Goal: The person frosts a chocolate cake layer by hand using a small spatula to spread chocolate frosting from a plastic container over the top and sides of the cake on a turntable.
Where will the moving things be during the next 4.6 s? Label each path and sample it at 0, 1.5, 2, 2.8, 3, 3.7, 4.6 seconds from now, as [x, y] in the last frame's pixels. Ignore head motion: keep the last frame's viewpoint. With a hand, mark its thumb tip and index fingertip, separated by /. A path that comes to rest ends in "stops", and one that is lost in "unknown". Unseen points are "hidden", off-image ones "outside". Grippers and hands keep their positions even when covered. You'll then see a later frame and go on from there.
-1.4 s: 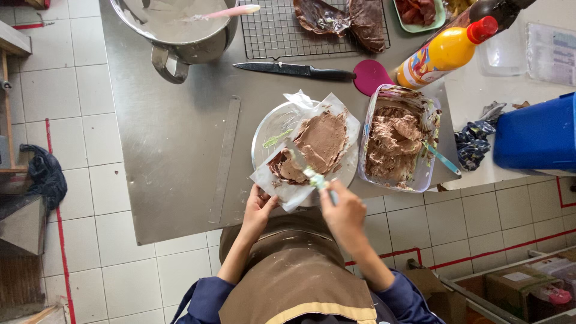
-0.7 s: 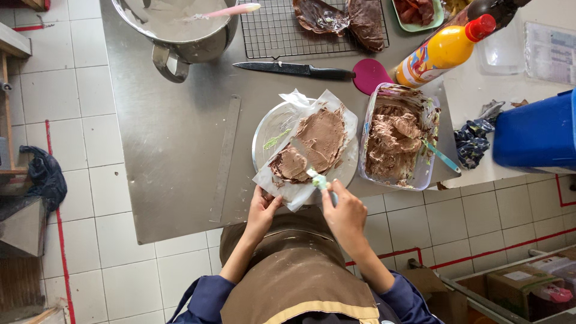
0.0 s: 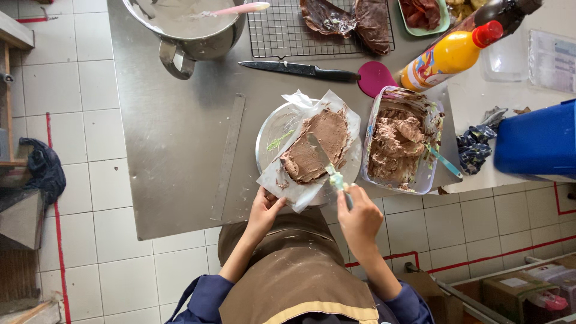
offset spatula with pale blue handle: [333, 174] [316, 179] [331, 168] [314, 182] [304, 186] [315, 186] [306, 187]
left hand: [283, 198]/[276, 179] [269, 186]/[273, 177] stops
right hand: [341, 192]/[345, 192] [329, 196]/[335, 196] [341, 183]/[346, 183] [326, 194]/[330, 195] [318, 198]/[324, 199] [325, 204]/[330, 202] [323, 201]/[326, 201]

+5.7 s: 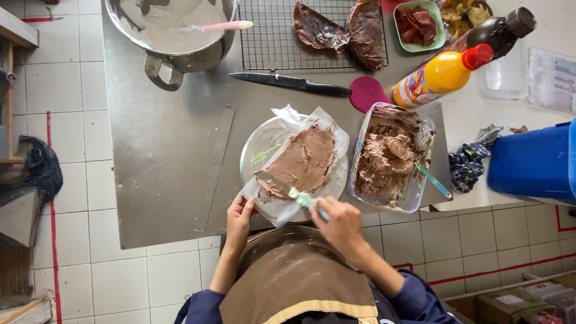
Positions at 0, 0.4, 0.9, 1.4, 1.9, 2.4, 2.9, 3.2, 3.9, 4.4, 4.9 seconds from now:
offset spatula with pale blue handle: [298, 196] [326, 177] [371, 149] [302, 157] [304, 144] [334, 132] [365, 136] [365, 135] [341, 137] [393, 153] [419, 206]
left hand: [252, 199]/[256, 190] [246, 192]/[251, 183] [244, 189]/[247, 179] [244, 185]/[247, 174] [241, 185]/[246, 174] [240, 183]/[244, 173] [238, 175]/[242, 165] [235, 167]/[238, 157] [236, 161]/[239, 151] [227, 157]/[235, 149] [245, 141]/[244, 125]
right hand: [312, 208]/[316, 208] [341, 190]/[345, 188] [379, 168]/[388, 157] [320, 156]/[319, 149] [331, 140]/[335, 140] [358, 133]/[360, 135] [392, 141]/[380, 128] [393, 138]/[379, 126] [364, 142]/[352, 128] [409, 162]/[401, 155] [435, 217]/[427, 218]

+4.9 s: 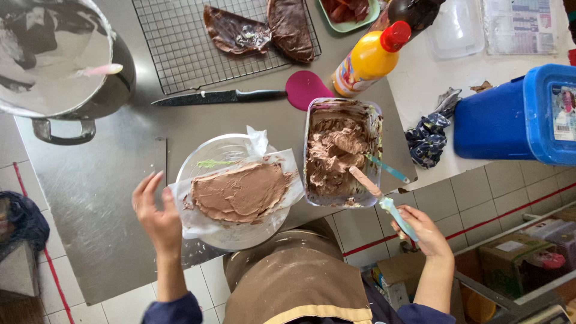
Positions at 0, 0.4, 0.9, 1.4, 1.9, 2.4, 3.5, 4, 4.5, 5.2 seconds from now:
offset spatula with pale blue handle: [383, 201] [370, 195] stops
half-round chocolate crepe layer: [291, 27] [291, 27] [291, 27] [291, 27] [291, 18] [291, 24] outside [241, 175] [246, 190] [238, 160]
scrap of white parchment paper: [257, 140] [266, 141] [272, 143] [232, 124] [201, 126] [204, 133] [198, 136] stops
left hand: [166, 191]/[161, 176] [267, 150]/[272, 147] [266, 146]/[265, 141] [230, 120]/[233, 116] [211, 133]/[208, 120] [202, 131]/[203, 126] [191, 148]/[180, 127] [205, 202]/[212, 184] [200, 202]/[207, 196] [189, 167]/[194, 161]
right hand: [400, 211]/[393, 212] [385, 193]/[397, 189] [276, 144]/[278, 131] [277, 146]/[275, 124] [299, 52]/[300, 45] [304, 43]/[304, 44] outside [241, 180]/[240, 166] [278, 192]/[271, 187] [273, 168]/[263, 160]

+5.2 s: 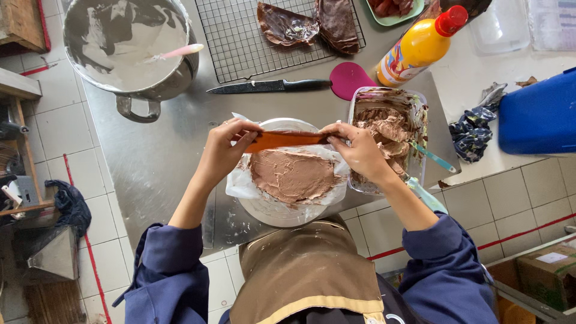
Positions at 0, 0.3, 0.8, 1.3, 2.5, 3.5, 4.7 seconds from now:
half-round layered cake on parchment: [292, 176] [292, 176] [292, 176] [292, 176] [292, 176] [285, 171] [283, 168]
half-round chocolate crepe layer: [287, 140] [291, 162] [293, 157] [292, 172] [289, 174] [285, 172] [283, 165]
left hand: [254, 136]/[259, 130] [263, 172]/[270, 165] [259, 169]/[266, 160] [272, 198]/[279, 190] [286, 188]/[259, 163] [239, 190]/[222, 175] [272, 201]/[256, 179]
right hand: [330, 142]/[321, 133] [330, 166]/[322, 163] [336, 151]/[330, 151] [339, 182]/[330, 179] [302, 181]/[315, 153] [289, 193]/[293, 164] [282, 185]/[280, 157]

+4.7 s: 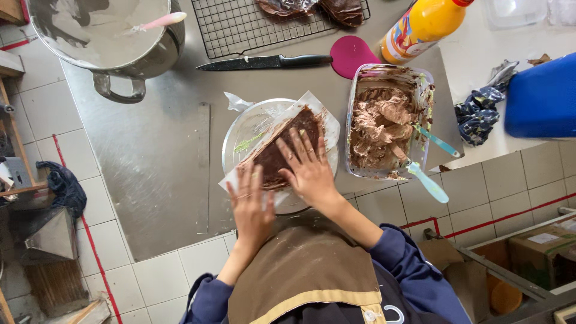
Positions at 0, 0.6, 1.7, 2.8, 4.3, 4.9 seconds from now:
offset spatula with pale blue handle: [413, 167] [413, 167] [413, 167] [413, 167] [305, 185] [290, 189]
teal scooping spatula: [433, 139] [436, 137] [422, 152] [420, 140] [429, 147] [429, 147]
half-round chocolate crepe layer: [282, 150] [272, 157] [272, 157] [275, 156] [289, 150] [290, 150]
left hand: [269, 189]/[252, 166] [333, 184]/[324, 151] [368, 164]/[351, 152] [233, 187]/[239, 180] [230, 193]/[239, 182] [233, 196]/[243, 187]
right hand: [279, 172]/[278, 143] [431, 145]/[446, 136] [419, 150]/[418, 161] [418, 147]/[423, 145] [313, 205]/[315, 199] [295, 208]/[302, 208]

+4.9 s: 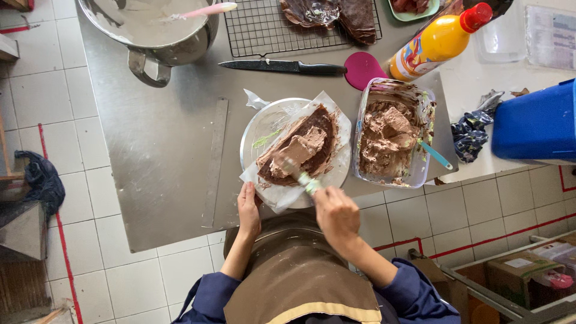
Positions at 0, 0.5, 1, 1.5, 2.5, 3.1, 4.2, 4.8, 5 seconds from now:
offset spatula with pale blue handle: [305, 180] [314, 167] [298, 190] [307, 176] [308, 173] [321, 162] [336, 155] [340, 162] [333, 174]
left hand: [249, 183]/[258, 175] [252, 188]/[264, 184] [253, 188]/[265, 184] [253, 188]/[266, 185] [254, 186]/[267, 183] [252, 183]/[265, 179] [247, 177]/[258, 174] [242, 167]/[254, 164] [243, 166]/[256, 165]
right hand: [315, 194]/[321, 194] [325, 181]/[330, 184] [308, 201]/[311, 198] [319, 186]/[325, 186] [325, 184]/[329, 180] [341, 165]/[346, 160] [354, 162]/[360, 162] [356, 168]/[362, 174] [348, 181]/[355, 185]

